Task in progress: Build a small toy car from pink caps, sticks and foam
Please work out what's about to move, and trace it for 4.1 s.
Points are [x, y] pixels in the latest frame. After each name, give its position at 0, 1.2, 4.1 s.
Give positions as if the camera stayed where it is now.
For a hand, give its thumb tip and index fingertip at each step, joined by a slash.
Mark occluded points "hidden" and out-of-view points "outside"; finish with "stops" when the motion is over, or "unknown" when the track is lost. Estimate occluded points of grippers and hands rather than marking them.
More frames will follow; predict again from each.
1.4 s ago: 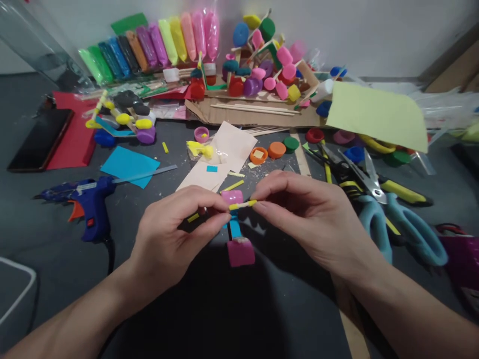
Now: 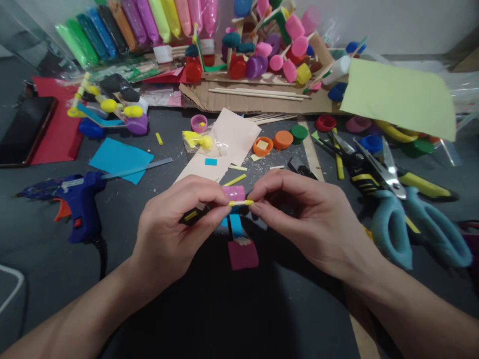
short stick with yellow ends: [240, 203] [238, 203] [231, 192]
toy car with pink cap wheels: [239, 227] [239, 227] [250, 220]
left hand: [222, 205]/[231, 208] [224, 207]/[234, 200] [223, 212]/[237, 189]

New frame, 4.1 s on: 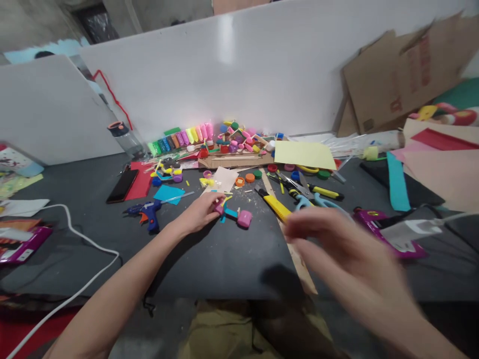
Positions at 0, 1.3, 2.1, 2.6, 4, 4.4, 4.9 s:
toy car with pink cap wheels: [233, 213] [236, 206] stops
left hand: [220, 211]/[226, 200] [223, 211]/[224, 204] [205, 196]/[201, 207] [224, 211]/[224, 203] [217, 206]/[216, 195] [223, 212]/[224, 199] [206, 197]/[200, 210]
right hand: [283, 232]/[277, 216] [228, 251]/[231, 252] [227, 250]/[230, 251] [227, 242]/[229, 246] [227, 252]/[229, 254] stops

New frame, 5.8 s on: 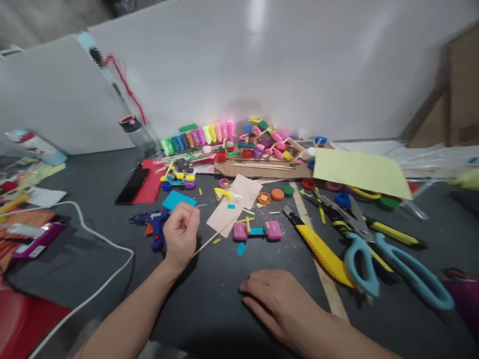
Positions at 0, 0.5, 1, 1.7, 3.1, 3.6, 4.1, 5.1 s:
short stick with yellow ends: [248, 224] [248, 224] [248, 224] [245, 227] [219, 218] [199, 206] [184, 198] [196, 208]
toy car with pink cap wheels: [257, 231] [257, 231] [257, 231] [256, 233] [244, 221] [226, 206] [211, 198] [221, 207]
long wooden skewer: [213, 237] [213, 237] [213, 237] [213, 237] [213, 237] [213, 237] [203, 247] [199, 222]
left hand: [196, 208]/[187, 229] [219, 214]/[218, 206] [212, 211]/[211, 215] [241, 240]/[242, 230] [233, 235]/[231, 224] [220, 222]/[212, 215] [207, 214]/[200, 206] [214, 221]/[209, 212]
right hand: [245, 296]/[241, 303] [244, 293]/[239, 297] [244, 295]/[240, 298] [241, 299]/[239, 297] [297, 218]/[291, 200] [240, 289]/[234, 243] [211, 322]/[203, 264] [230, 310]/[233, 237]

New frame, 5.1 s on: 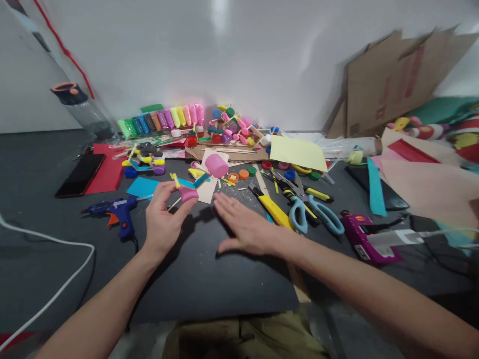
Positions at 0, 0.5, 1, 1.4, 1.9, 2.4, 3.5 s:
short stick with yellow ends: [176, 182] [170, 172] [211, 194] [218, 205] [219, 204] [217, 208] [216, 201]
toy car with pink cap wheels: [201, 179] [196, 170] [222, 198] [227, 209] [227, 207] stops
pale pink paper sheet: [210, 182] [212, 166] stops
left hand: [194, 194]/[189, 186] [189, 189]/[182, 184] [211, 208]/[209, 199] [214, 213]/[212, 197] [207, 203]/[206, 198] [215, 217]/[214, 206] [194, 195]/[196, 199]
right hand: [213, 268]/[211, 210] [206, 280]/[196, 228] [233, 245]/[229, 239] [260, 201]/[254, 204] [229, 253]/[228, 258] [229, 251]/[227, 256] [253, 199]/[255, 204]

